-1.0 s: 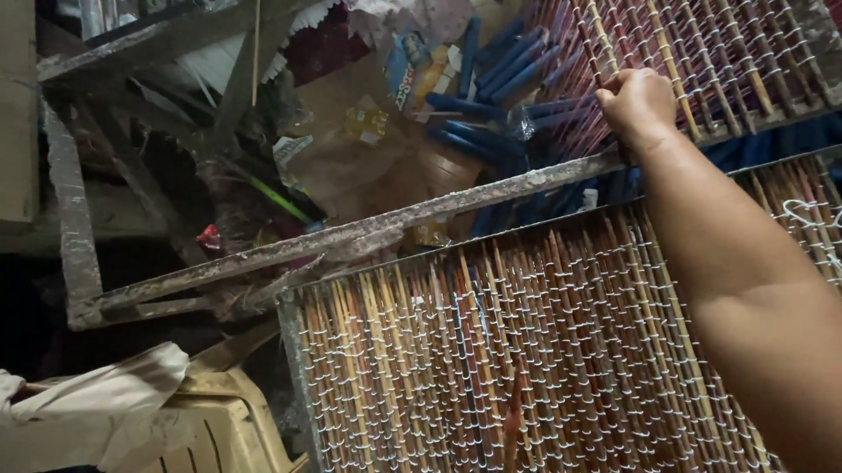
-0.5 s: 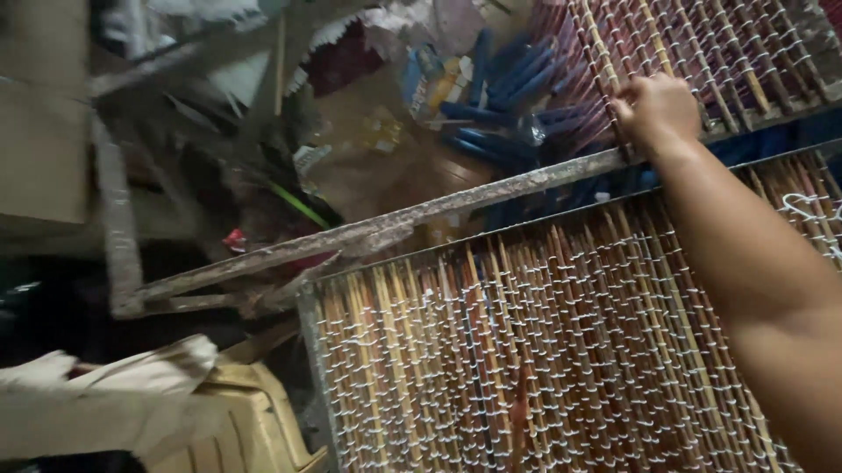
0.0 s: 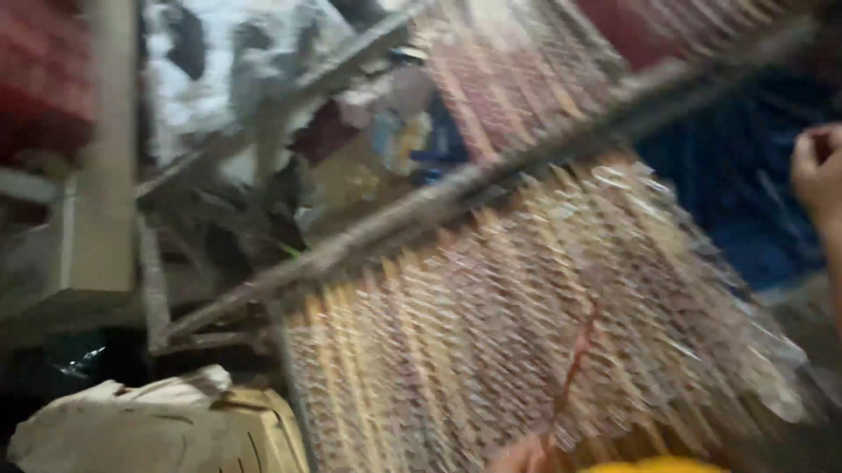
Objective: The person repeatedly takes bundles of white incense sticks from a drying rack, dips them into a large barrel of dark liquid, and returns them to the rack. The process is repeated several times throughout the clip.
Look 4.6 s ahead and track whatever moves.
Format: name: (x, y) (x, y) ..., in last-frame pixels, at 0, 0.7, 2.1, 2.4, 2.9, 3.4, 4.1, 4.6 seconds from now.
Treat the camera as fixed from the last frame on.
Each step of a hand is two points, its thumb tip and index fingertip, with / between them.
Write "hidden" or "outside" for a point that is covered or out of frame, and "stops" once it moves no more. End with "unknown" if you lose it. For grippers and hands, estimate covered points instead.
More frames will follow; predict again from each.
red-tipped wooden stick: (570, 381) outside outside outside outside outside hidden hidden
left hand: (564, 450)/(571, 460) outside outside outside outside outside unknown
right hand: (803, 136)/(804, 133) outside outside outside outside outside outside outside

